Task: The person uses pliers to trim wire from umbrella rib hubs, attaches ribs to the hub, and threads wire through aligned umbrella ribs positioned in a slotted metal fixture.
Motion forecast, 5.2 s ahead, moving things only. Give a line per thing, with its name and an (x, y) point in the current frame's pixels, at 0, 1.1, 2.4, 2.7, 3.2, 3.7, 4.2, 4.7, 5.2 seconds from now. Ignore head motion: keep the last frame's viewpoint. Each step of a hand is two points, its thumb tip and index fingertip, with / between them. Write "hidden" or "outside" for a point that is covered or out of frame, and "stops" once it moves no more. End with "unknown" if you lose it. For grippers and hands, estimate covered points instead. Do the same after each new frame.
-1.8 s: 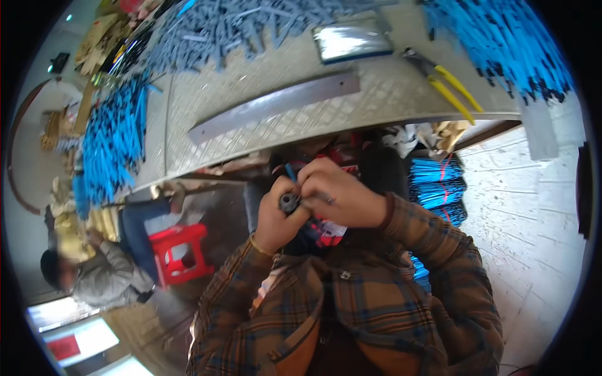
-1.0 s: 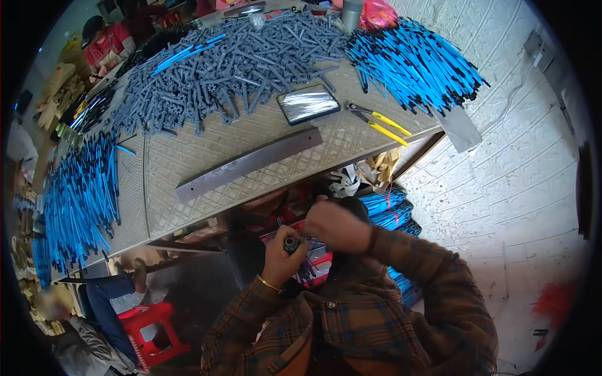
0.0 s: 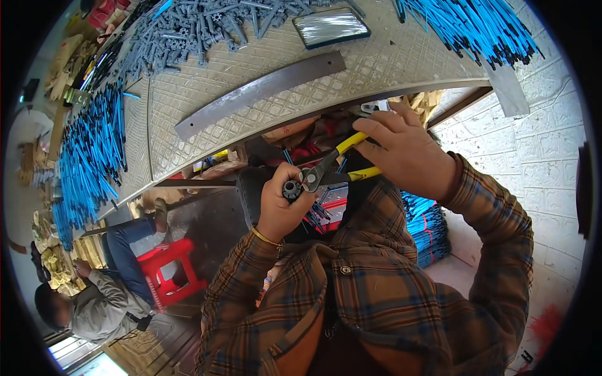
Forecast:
yellow-handled pliers: (340, 164) (352, 224) (351, 221) (350, 205) (343, 201) (350, 213) (351, 211) (347, 210) (338, 191)
blue umbrella rib bundle with grey hub: (293, 191) (296, 214) (297, 207) (292, 200) (293, 202) (298, 206) (299, 209) (296, 210) (293, 202)
left hand: (308, 188)/(301, 184) (321, 234)/(311, 204) (320, 231)/(314, 203) (319, 220)/(310, 190) (324, 222)/(312, 193) (325, 227)/(322, 201) (325, 223)/(324, 204) (322, 220)/(320, 206) (315, 202)/(311, 180)
right hand: (379, 158)/(363, 144) (384, 236)/(354, 244) (376, 230)/(354, 201) (375, 233)/(358, 222) (369, 227)/(352, 214) (373, 218)/(372, 228) (372, 216)/(371, 225) (360, 222)/(360, 221) (362, 210)/(368, 192)

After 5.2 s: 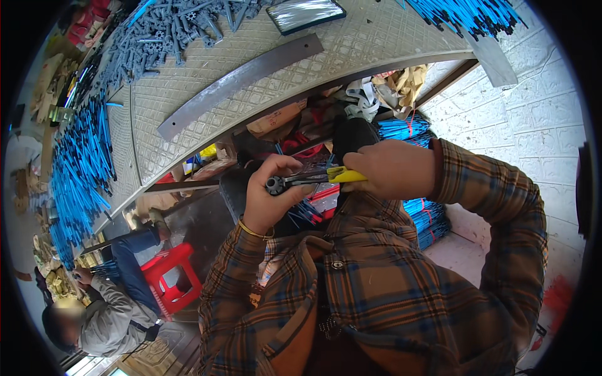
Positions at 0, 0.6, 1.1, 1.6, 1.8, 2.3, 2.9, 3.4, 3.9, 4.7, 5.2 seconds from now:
yellow-handled pliers: (329, 175) (291, 191) (284, 185) (302, 197) (303, 194) (308, 194) (309, 200) (320, 187) (326, 192) (356, 210) (342, 185)
blue umbrella rib bundle with grey hub: (284, 191) (262, 213) (259, 214) (257, 211) (258, 209) (265, 206) (264, 208) (268, 206) (272, 202) (292, 201) (289, 187)
left hand: (307, 189)/(301, 167) (205, 219)/(238, 154) (270, 210)/(255, 181) (281, 211)/(267, 179) (282, 207)/(265, 178) (289, 205)/(270, 178) (288, 211)/(278, 191) (293, 210)/(287, 188) (300, 208)/(291, 185) (315, 214)/(313, 192) (313, 203)/(311, 179)
right hand: (356, 192)/(361, 174) (294, 206)/(293, 194) (289, 204)/(289, 192) (320, 213)/(319, 208) (321, 210)/(321, 205) (327, 212)/(328, 204) (312, 213)/(313, 205) (338, 203)/(341, 189) (341, 209)/(346, 196) (362, 205)/(339, 209) (364, 207)/(345, 193)

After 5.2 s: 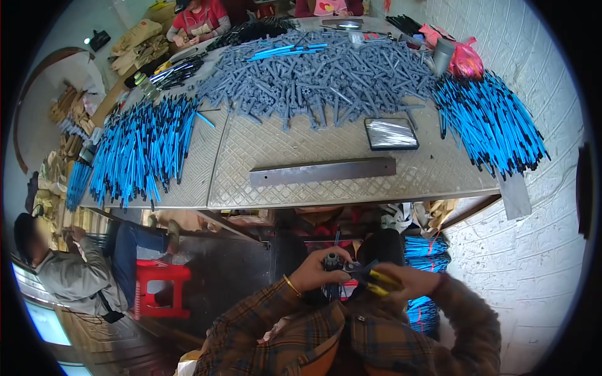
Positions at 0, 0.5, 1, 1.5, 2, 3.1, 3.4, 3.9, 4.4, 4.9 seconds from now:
yellow-handled pliers: (371, 277) (374, 267) (374, 267) (375, 267) (377, 270) (367, 295) (377, 286) (381, 281) stops
left hand: (346, 283)/(351, 265) (352, 277)/(355, 259) (351, 272)/(353, 255) (351, 277)/(354, 261) (353, 281)/(356, 261) (339, 294)/(348, 266) (345, 292)/(351, 268) stops
right hand: (382, 297)/(369, 284) (390, 295)/(381, 269) (385, 291)/(375, 280) (387, 292)/(378, 261) (386, 291)/(377, 272) (377, 308)/(367, 317) (386, 296)/(376, 305) (389, 291)/(385, 300) (391, 293)/(382, 292) (389, 295)/(378, 293)

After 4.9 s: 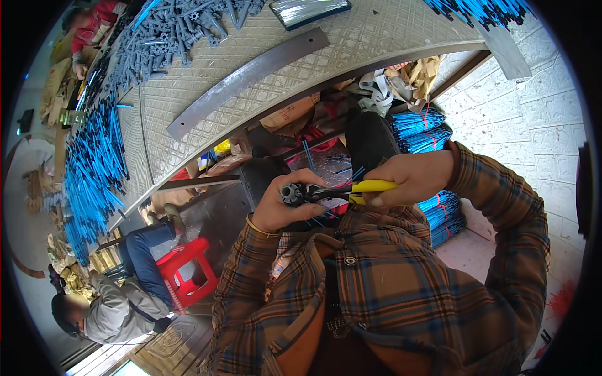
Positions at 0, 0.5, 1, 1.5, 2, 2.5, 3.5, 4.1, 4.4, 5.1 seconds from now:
yellow-handled pliers: (352, 193) (348, 194) (346, 192) (335, 184) (339, 182) (378, 117) (413, 20) stops
blue umbrella rib bundle with grey hub: (293, 196) (293, 195) (293, 195) (288, 197) (294, 193) (313, 189) (271, 189) (298, 212) (300, 244) (291, 233)
left hand: (321, 214)/(322, 186) (320, 208)/(318, 188) (317, 202)/(312, 187) (308, 197)/(303, 174) (317, 196)/(313, 178) (331, 193)/(329, 167) (161, 188)/(174, 161) (244, 193)/(254, 184) (278, 239)/(290, 235) (272, 222)/(275, 225)
right hand: (375, 205)/(364, 202) (364, 211)/(358, 206) (360, 207)/(357, 199) (354, 205)/(361, 185) (357, 205)/(363, 187) (396, 140)/(399, 120) (341, 162)/(322, 120) (318, 234)/(290, 214) (329, 252)/(295, 226) (317, 239)/(298, 186)

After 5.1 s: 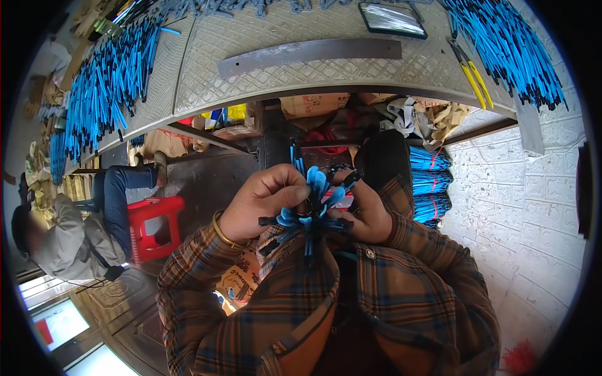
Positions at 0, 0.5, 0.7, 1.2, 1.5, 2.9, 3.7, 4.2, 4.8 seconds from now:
blue umbrella rib bundle with grey hub: (312, 209) (319, 207) (317, 208) (314, 192) (313, 189) (320, 193) (319, 197) (319, 205) (310, 213)
left hand: (302, 189)/(302, 194) (308, 188)/(307, 193) (305, 181)/(305, 186) (302, 175)/(301, 178) (304, 176)/(303, 180) (311, 183)/(311, 191) (247, 144)/(244, 138) (287, 191)/(283, 170) (290, 203)/(295, 198)
right hand: (333, 224)/(330, 167) (353, 229)/(346, 170) (339, 228)/(333, 187) (319, 198)/(314, 189) (316, 192)/(306, 184) (323, 200)/(320, 193) (328, 184)/(320, 180) (325, 200)/(315, 197) (325, 217)/(314, 205)

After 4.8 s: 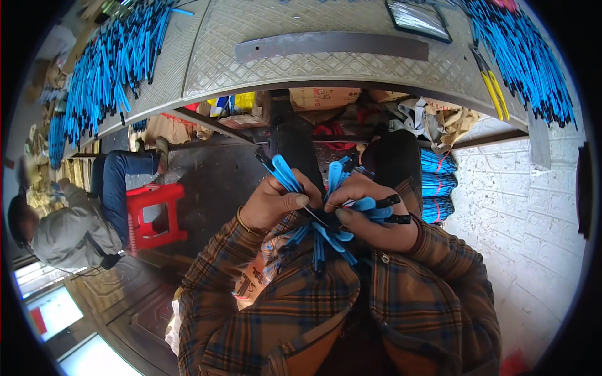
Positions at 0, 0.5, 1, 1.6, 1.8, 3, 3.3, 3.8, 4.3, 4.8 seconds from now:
blue umbrella rib bundle with grey hub: (327, 212) (332, 221) (329, 227) (336, 218) (332, 215) (324, 227) (319, 234) (312, 248) (281, 227) (272, 229)
left hand: (305, 201)/(310, 195) (315, 225)/(319, 214) (313, 232)/(318, 221) (303, 201)/(292, 189) (315, 217)/(317, 219) (320, 203)/(322, 212) (325, 214)/(325, 222) (314, 245)/(317, 245) (265, 228)/(273, 226) (255, 231)/(266, 232)
right hand: (343, 218)/(334, 205) (344, 225)/(336, 217) (347, 232)/(335, 224) (347, 222)/(341, 210) (342, 219)/(339, 207) (369, 254)/(324, 188) (337, 254)/(316, 199) (322, 257)/(305, 239) (300, 235)/(293, 218) (290, 237)/(282, 227)

